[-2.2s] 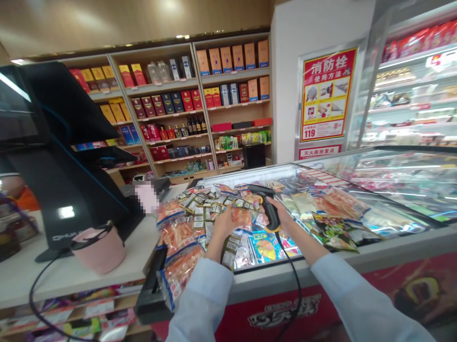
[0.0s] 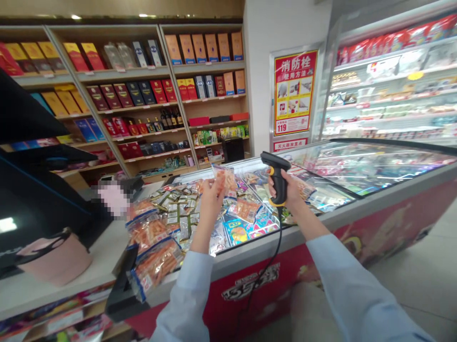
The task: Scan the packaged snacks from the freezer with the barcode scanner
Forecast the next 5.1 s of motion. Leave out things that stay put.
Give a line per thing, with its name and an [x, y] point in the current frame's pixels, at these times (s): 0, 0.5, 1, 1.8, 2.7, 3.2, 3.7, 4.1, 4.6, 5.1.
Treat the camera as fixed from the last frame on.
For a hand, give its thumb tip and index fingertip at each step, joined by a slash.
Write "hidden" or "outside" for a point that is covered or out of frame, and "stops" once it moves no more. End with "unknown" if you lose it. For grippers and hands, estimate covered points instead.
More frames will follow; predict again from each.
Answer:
black and yellow barcode scanner: [278, 174] [324, 188] [319, 183] [313, 171] [251, 194] [235, 195] [239, 194] [239, 193] [252, 190] [326, 173]
orange snack packet with blue edge: [225, 181] [283, 199] [281, 188] stops
orange snack packet with blue edge: [245, 209] [245, 209] [245, 209] [245, 209] [239, 209] [195, 189] [197, 187] [196, 185] [196, 184] [260, 174]
left hand: [224, 189]/[225, 178] [293, 216]/[275, 194] [292, 208]/[275, 192] [240, 180]/[234, 174] [235, 211]/[235, 202] [193, 199]/[192, 196] [197, 202]/[199, 197] [196, 201]/[197, 196] [198, 193]/[197, 193] [260, 182]/[250, 177]
right hand: [280, 169]/[270, 173] [326, 182]/[319, 185] [321, 179]/[315, 182] [313, 167]/[305, 170] [250, 188]/[248, 196] [234, 191]/[231, 200] [239, 190]/[235, 194] [238, 190]/[234, 196] [252, 185]/[248, 193] [328, 169]/[320, 174]

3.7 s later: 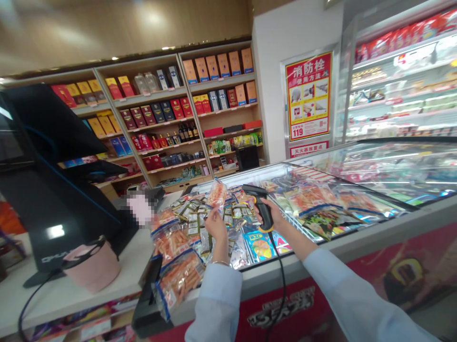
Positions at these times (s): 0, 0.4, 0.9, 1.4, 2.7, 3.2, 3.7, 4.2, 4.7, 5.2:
black and yellow barcode scanner: [261, 203] [261, 203] [276, 199] [366, 179] [319, 167] [250, 206] [247, 208] [245, 212] [244, 214] [245, 217]
orange snack packet with blue edge: [216, 196] [216, 193] [216, 193] [282, 182] [309, 195] stops
small green-gold snack packet: hidden hidden hidden hidden hidden hidden [200, 220] [195, 212] [195, 209] [192, 209]
left hand: [217, 211]/[219, 206] [216, 210]/[217, 205] [218, 203]/[217, 203] [284, 190]/[272, 185] [216, 173]/[205, 167] [181, 216]/[180, 214] [205, 224]/[198, 214] [201, 219]/[191, 205] [198, 218]/[194, 203] [198, 217]/[194, 203]
right hand: [260, 199]/[256, 203] [260, 199]/[255, 206] [275, 194]/[271, 202] [369, 175]/[358, 181] [321, 163]/[312, 166] [247, 201]/[246, 208] [244, 204]/[242, 209] [244, 207]/[241, 212] [243, 214]/[242, 217] [242, 217]/[242, 223]

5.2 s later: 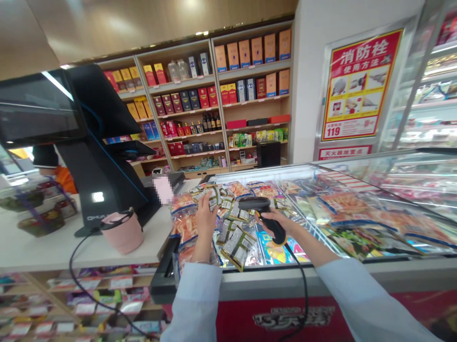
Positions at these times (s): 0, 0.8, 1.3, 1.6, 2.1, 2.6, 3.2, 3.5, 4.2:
black and yellow barcode scanner: [265, 215] [265, 212] [266, 211] [265, 209] [266, 208] [298, 203] [395, 223] [403, 226] [404, 223]
small green-gold snack packet: [211, 198] [209, 195] [209, 195] [209, 195] [209, 195] [216, 177] [320, 229] [328, 238] [329, 244]
left hand: [215, 206]/[212, 191] [214, 204]/[209, 191] [214, 204]/[208, 190] [214, 204]/[208, 191] [214, 202]/[208, 190] [220, 190]/[213, 178] [328, 240]/[315, 216] [341, 248]/[320, 224] [323, 225]/[305, 206]
right hand: [262, 215]/[260, 220] [265, 210]/[258, 217] [267, 204]/[258, 214] [267, 203]/[258, 211] [266, 202]/[259, 211] [303, 196]/[286, 200] [408, 217]/[376, 218] [416, 221]/[385, 216] [416, 219]/[389, 217]

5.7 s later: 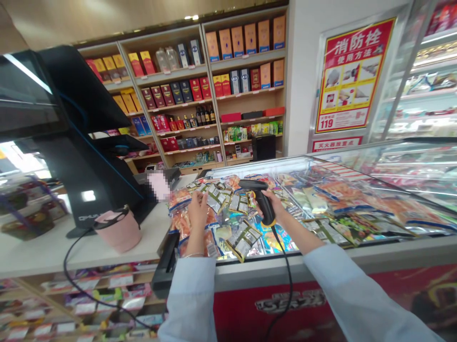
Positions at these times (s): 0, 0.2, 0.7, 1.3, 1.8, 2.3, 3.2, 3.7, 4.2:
black and yellow barcode scanner: [260, 197] [260, 199] [258, 203] [258, 203] [292, 188] [390, 202] [375, 210] [384, 198] [270, 182]
small green-gold snack packet: [212, 201] [205, 204] [204, 203] [204, 203] [211, 197] [293, 223] [331, 231] [313, 215] [313, 215]
left hand: [207, 193]/[205, 197] [199, 193]/[197, 195] [199, 193]/[196, 195] [199, 193]/[197, 195] [207, 183]/[203, 184] [285, 203]/[283, 202] [320, 215]/[313, 205] [278, 190]/[268, 177] [222, 190]/[213, 185]
right hand: [262, 191]/[254, 196] [260, 194]/[252, 200] [257, 199]/[250, 207] [258, 200]/[251, 207] [296, 183]/[280, 188] [401, 200]/[374, 202] [380, 202]/[356, 205] [391, 194]/[363, 194] [270, 176]/[266, 187]

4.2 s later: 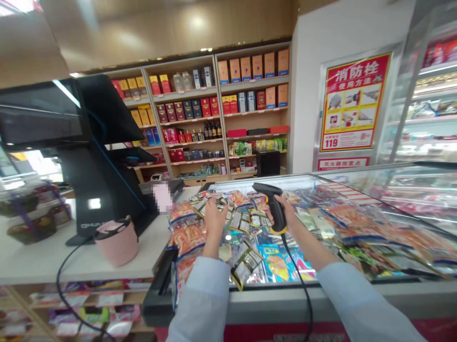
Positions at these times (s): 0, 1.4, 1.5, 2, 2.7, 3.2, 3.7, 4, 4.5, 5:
black and yellow barcode scanner: [273, 201] [259, 218] [259, 218] [259, 218] [263, 216] [263, 218] [264, 217] [264, 217] [324, 205] [396, 241]
small green-gold snack packet: [223, 206] [226, 202] [225, 201] [227, 208] [218, 197] [218, 197] [218, 197] [218, 196] [224, 184] [333, 241]
left hand: [224, 205]/[216, 199] [227, 214]/[220, 194] [225, 211]/[220, 194] [226, 218]/[221, 199] [218, 207]/[214, 193] [218, 207]/[215, 193] [218, 207]/[214, 193] [218, 207]/[215, 193] [222, 197]/[221, 181] [310, 240]/[312, 228]
right hand: [273, 195]/[269, 206] [257, 215]/[256, 219] [258, 214]/[256, 219] [258, 215]/[254, 220] [263, 214]/[258, 219] [264, 214]/[256, 219] [264, 213]/[255, 219] [264, 213]/[256, 219] [329, 201]/[311, 202] [408, 239]/[367, 223]

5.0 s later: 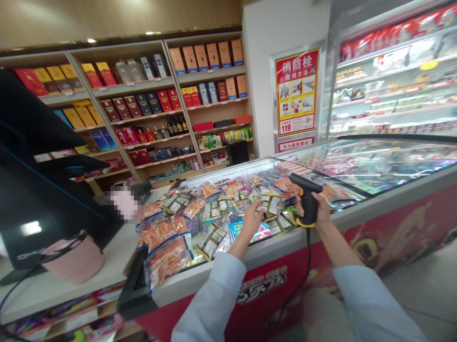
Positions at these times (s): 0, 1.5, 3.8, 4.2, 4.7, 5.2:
black and yellow barcode scanner: [307, 196] [263, 189] [223, 199] [222, 200] [226, 194] [261, 182]
left hand: [262, 210]/[263, 201] [214, 206]/[209, 200] [194, 200]/[189, 198] [191, 201]/[185, 198] [195, 201]/[181, 195] unknown
right hand: [311, 192]/[293, 188] [266, 184]/[256, 187] [225, 197]/[216, 200] [224, 198]/[219, 201] [228, 190]/[219, 198] [260, 177]/[254, 181]

